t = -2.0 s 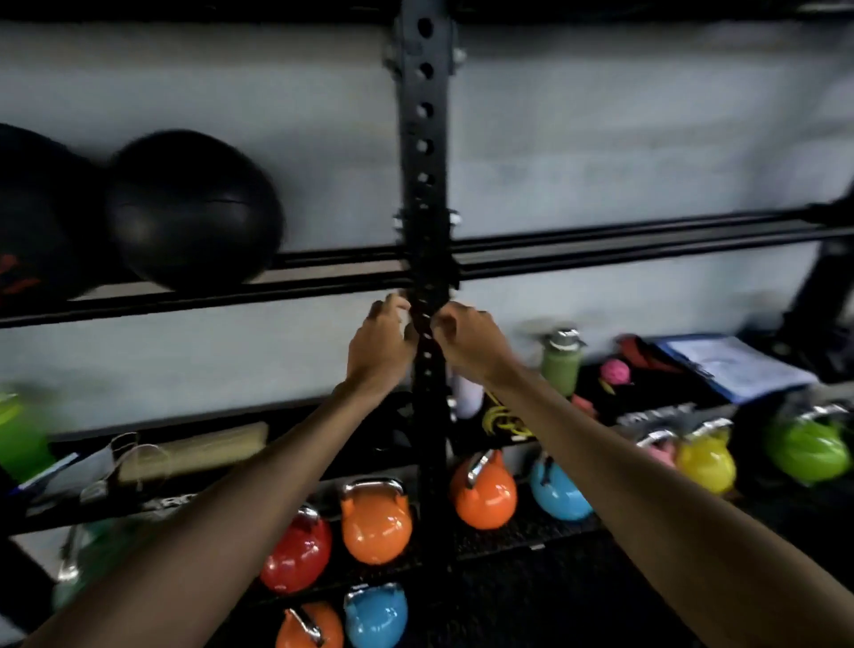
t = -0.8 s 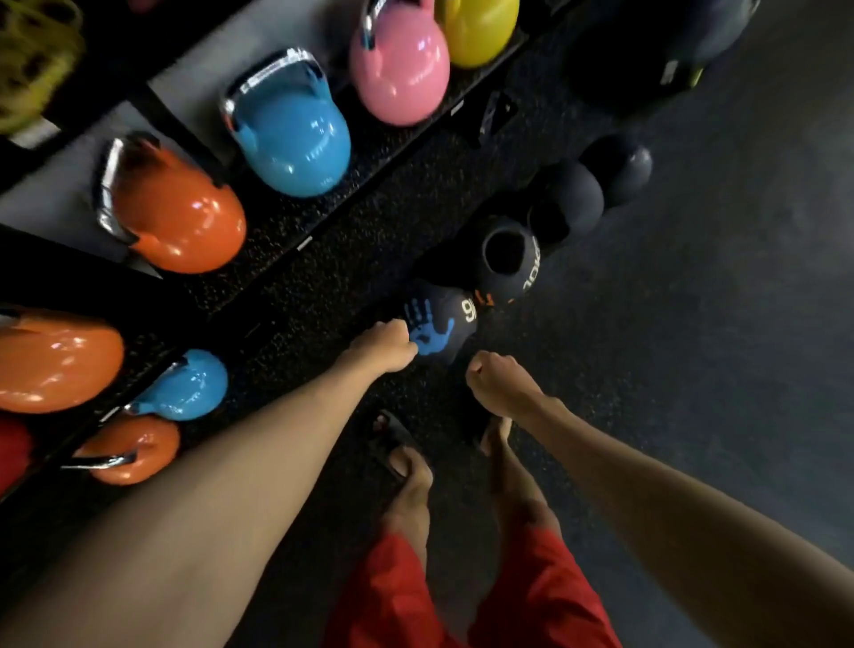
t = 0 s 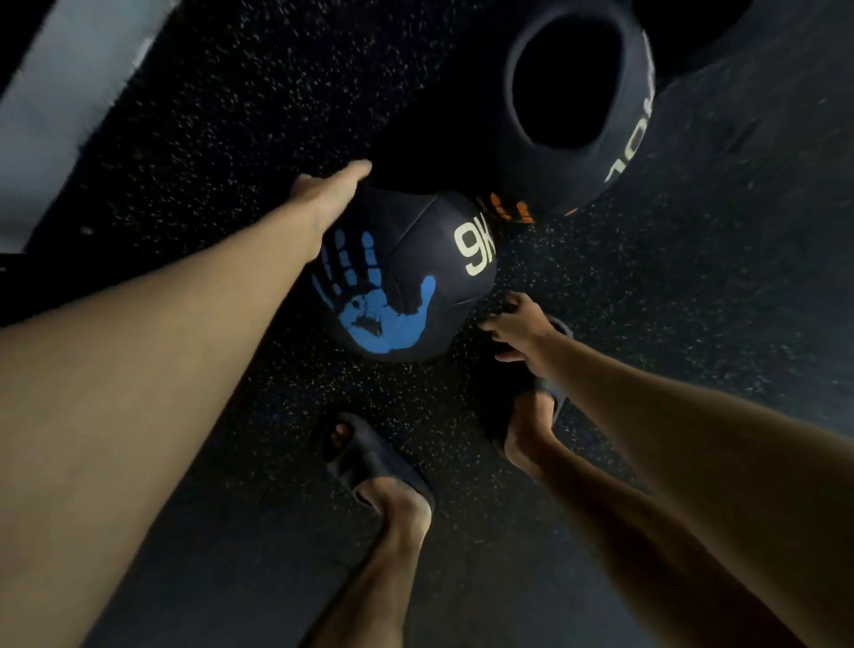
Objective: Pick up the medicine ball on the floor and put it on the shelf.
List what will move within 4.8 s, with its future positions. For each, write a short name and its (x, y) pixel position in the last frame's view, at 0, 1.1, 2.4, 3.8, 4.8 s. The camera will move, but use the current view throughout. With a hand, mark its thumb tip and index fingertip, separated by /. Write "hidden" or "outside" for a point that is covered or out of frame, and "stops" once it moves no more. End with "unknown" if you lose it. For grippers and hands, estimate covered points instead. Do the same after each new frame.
9 kg medicine ball with blue handprint: (403, 271) (385, 332) hidden hidden hidden
left hand: (372, 161)/(327, 190) (291, 353)/(324, 366) unknown
right hand: (480, 324)/(503, 295) (449, 307)/(460, 307) unknown

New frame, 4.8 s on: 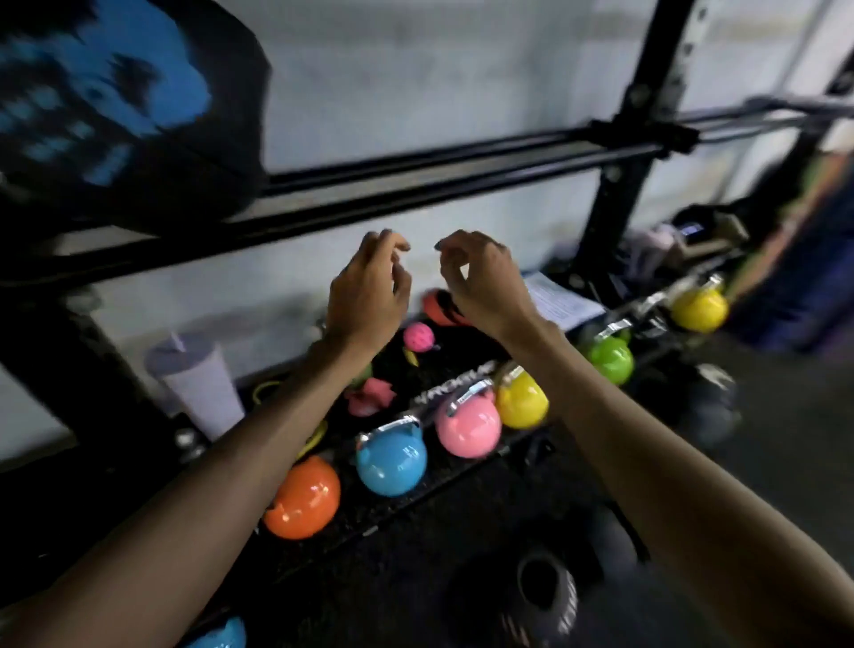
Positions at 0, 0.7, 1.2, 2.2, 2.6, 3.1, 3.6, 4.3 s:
10 kg medicine ball with orange handprint: (535, 596) (535, 596) (535, 596) (549, 597) (581, 636) (587, 640) outside (590, 623)
left hand: (394, 263)/(403, 247) (539, 542)/(534, 541) (566, 587)/(562, 594) (532, 568)/(527, 582) (575, 642)/outside (553, 595)/(545, 603) (583, 598)/(586, 616) (551, 549)/(549, 573)
right hand: (450, 257)/(437, 261) (614, 535)/(606, 541) (627, 614)/(619, 619) (554, 588)/(548, 591) (598, 632)/outside outside outside (668, 632)/outside

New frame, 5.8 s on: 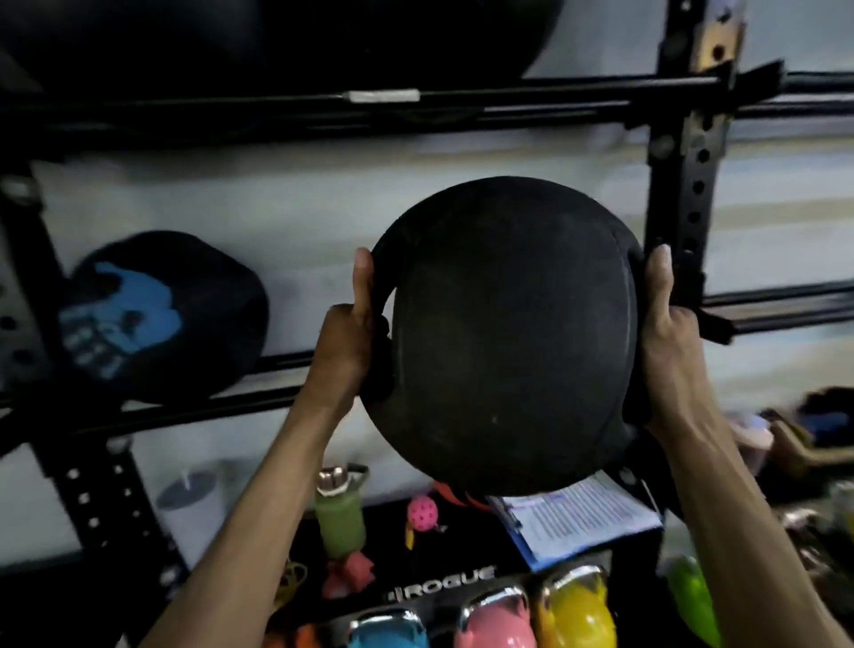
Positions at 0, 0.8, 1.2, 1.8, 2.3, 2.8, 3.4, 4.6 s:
10 kg medicine ball with orange handprint: (504, 335) (369, 287) (361, 291) (369, 286) (356, 305) stops
left hand: (370, 249)/(402, 335) (275, 249)/(309, 286) (285, 276)/(310, 289) (281, 310)/(281, 309) (503, 514)/(502, 500) outside outside outside
right hand: (662, 252)/(598, 319) (437, 223)/(426, 272) (417, 239)/(406, 265) (449, 281)/(443, 296) (584, 527)/(578, 534) outside outside outside

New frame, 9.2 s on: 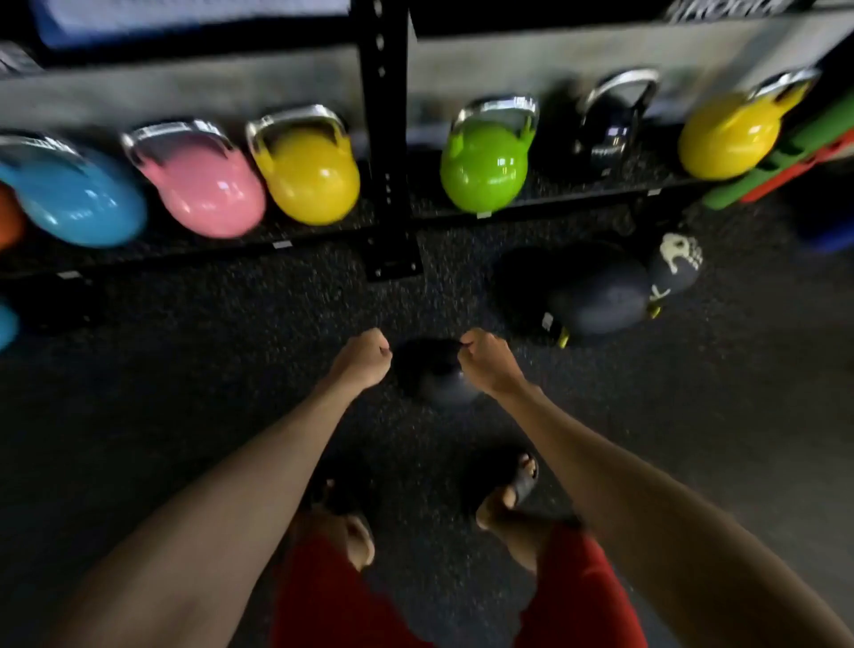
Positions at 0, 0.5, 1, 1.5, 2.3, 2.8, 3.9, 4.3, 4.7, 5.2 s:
small black 3 kg medicine ball: (442, 373) (442, 373) (449, 376) (429, 355) hidden hidden hidden hidden hidden hidden
left hand: (385, 347)/(385, 349) (424, 368)/(410, 367) (420, 357)/(419, 368) (386, 325)/(392, 337) unknown
right hand: (468, 354)/(461, 355) (487, 364)/(495, 371) (474, 355)/(465, 364) (469, 319)/(457, 327) unknown

